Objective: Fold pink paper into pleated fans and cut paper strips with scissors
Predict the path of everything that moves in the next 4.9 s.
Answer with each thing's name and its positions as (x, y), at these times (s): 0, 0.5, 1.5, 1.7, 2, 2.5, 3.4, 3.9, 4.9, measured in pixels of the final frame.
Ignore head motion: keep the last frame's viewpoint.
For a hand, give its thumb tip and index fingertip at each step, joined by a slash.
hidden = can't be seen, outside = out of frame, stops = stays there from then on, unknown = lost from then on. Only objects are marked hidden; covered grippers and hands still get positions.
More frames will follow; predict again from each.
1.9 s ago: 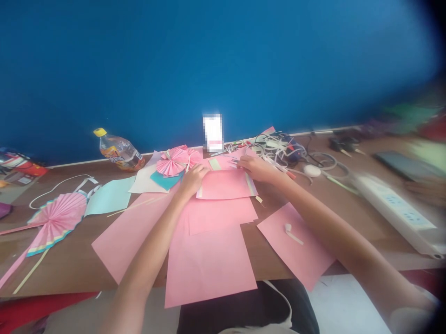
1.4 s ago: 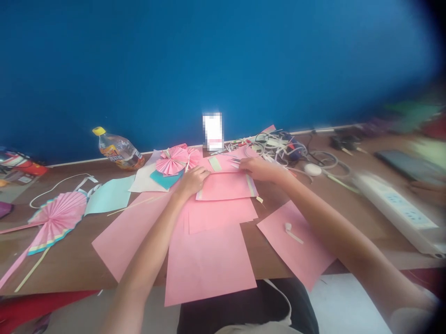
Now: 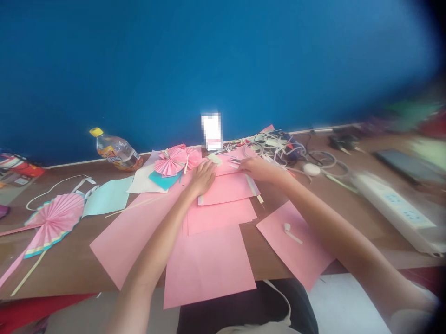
pink paper sheet with striped edges: (227, 187) (227, 188) (223, 192) (222, 191) (222, 194) (217, 191) (225, 196) (226, 198) (231, 197)
left hand: (215, 174)/(217, 164) (218, 177)/(217, 172) (223, 173)/(219, 179) (222, 173)/(218, 179) (226, 173)/(222, 179) (219, 168)/(214, 174) (227, 174)/(219, 181) (228, 176)/(216, 183) (229, 180)/(217, 186)
right hand: (244, 170)/(240, 175) (238, 169)/(238, 172) (237, 171)/(236, 173) (240, 168)/(240, 171) (236, 168)/(235, 171) (232, 167)/(231, 165) (231, 167)/(234, 171) (234, 171)/(234, 175) (238, 172)/(237, 179)

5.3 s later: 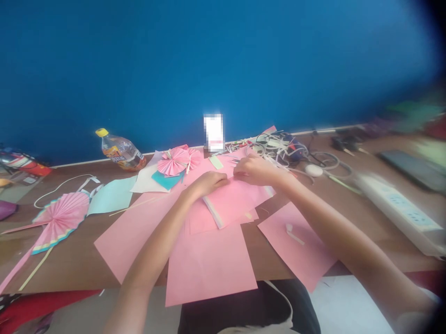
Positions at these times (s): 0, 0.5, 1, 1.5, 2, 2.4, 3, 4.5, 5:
pink paper sheet with striped edges: (237, 199) (240, 198) (242, 195) (243, 194) (246, 193) (249, 192) (250, 191) (240, 183) (224, 167)
left hand: (229, 182)/(220, 188) (229, 184)/(221, 188) (227, 182)/(220, 187) (229, 182)/(220, 188) (230, 180)/(223, 186) (229, 184)/(224, 188) (227, 183)/(226, 186) (220, 170)/(220, 172) (206, 165)/(206, 164)
right hand: (240, 173)/(241, 179) (243, 171)/(243, 178) (249, 169)/(246, 175) (243, 169)/(244, 175) (241, 170)/(242, 176) (245, 168)/(245, 173) (241, 173)/(241, 180) (241, 166)/(238, 171) (250, 161)/(245, 166)

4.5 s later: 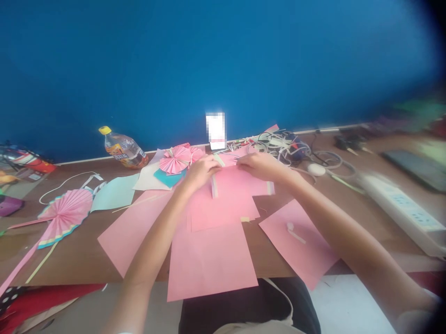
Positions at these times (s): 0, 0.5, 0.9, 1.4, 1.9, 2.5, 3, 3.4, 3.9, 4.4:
pink paper sheet with striped edges: (241, 182) (225, 165) (232, 171) (233, 176) (230, 177) (225, 172) (225, 173) (228, 171) (233, 170) (234, 170)
left hand: (222, 168)/(222, 171) (208, 163)/(208, 163) (221, 177)/(224, 177) (221, 184)/(220, 184) (216, 193)/(216, 186) (205, 186)/(206, 187) (201, 185)/(204, 185) (217, 185)/(216, 182) (222, 176)/(220, 178) (227, 176)/(223, 178)
right hand: (243, 165)/(239, 169) (252, 160)/(247, 165) (251, 173)/(250, 177) (251, 180)/(247, 182) (251, 178)/(254, 182) (244, 174)/(255, 176) (245, 172)/(256, 176) (246, 172)/(257, 175) (246, 169)/(258, 173) (245, 172)/(252, 176)

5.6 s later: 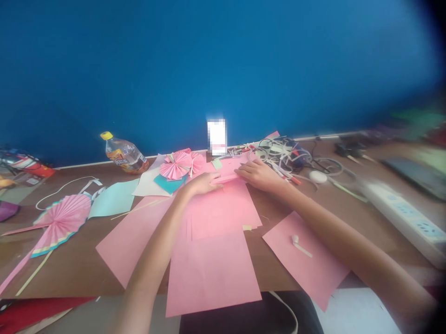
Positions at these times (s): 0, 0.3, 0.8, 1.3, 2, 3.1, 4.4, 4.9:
pink paper sheet with striped edges: (230, 175) (229, 174) (234, 171) (235, 172) (243, 175) (242, 194) (242, 199) (246, 199)
left hand: (225, 187)/(221, 182) (224, 185)/(221, 179) (224, 177)/(229, 172) (231, 177)/(223, 179) (239, 173)/(238, 170) (243, 174)/(244, 176) (245, 167)/(247, 164) (244, 166)/(248, 161)
right hand: (244, 176)/(237, 173) (246, 174)/(235, 170) (240, 177)/(237, 169) (246, 168)/(239, 167) (243, 167)/(236, 153) (245, 168)/(234, 161) (245, 162)/(246, 162) (248, 159)/(245, 161)

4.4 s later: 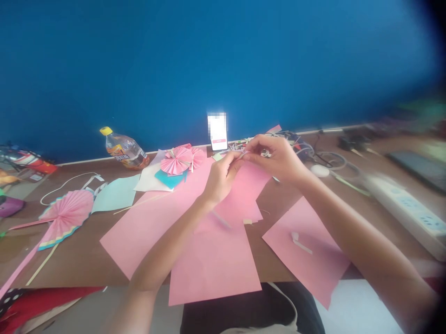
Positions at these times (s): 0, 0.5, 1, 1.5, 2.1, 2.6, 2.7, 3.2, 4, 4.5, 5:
pink paper sheet with striped edges: (242, 193) (246, 193) (248, 194) (246, 190) (249, 191) (250, 193) (251, 193) (250, 194) (251, 199) (256, 193) (252, 193)
left hand: (245, 161)/(248, 158) (244, 159)/(249, 155) (244, 159)/(250, 158) (248, 163)/(248, 169) (251, 167)/(241, 175) (248, 162)/(243, 174) (248, 163)/(244, 174) (249, 166)/(246, 175) (252, 169)/(248, 178) (253, 173)/(253, 180) (251, 171)/(253, 178)
right hand: (245, 156)/(246, 155) (248, 152)/(245, 155) (248, 155)/(245, 158) (252, 153)/(251, 156) (254, 152)/(251, 155) (254, 155)/(251, 156) (254, 156)/(250, 158) (250, 158)/(249, 162) (252, 158)/(251, 164) (256, 153)/(255, 158) (251, 162)/(246, 169)

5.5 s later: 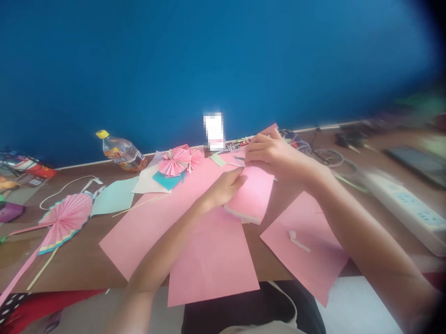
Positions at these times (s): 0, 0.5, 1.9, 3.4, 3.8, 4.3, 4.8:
pink paper sheet with striped edges: (254, 191) (249, 189) (251, 181) (271, 161) (271, 169) (260, 185) (247, 182)
left hand: (248, 174)/(243, 184) (243, 175)/(244, 181) (242, 179)/(243, 182) (243, 185)/(245, 187) (242, 187)/(248, 186) (239, 190)/(234, 198) (219, 186)/(221, 187)
right hand: (250, 160)/(247, 169) (251, 162)/(246, 172) (259, 162)/(251, 172) (259, 163)/(253, 175) (256, 169)/(249, 180) (262, 160)/(256, 168) (264, 154)/(257, 161)

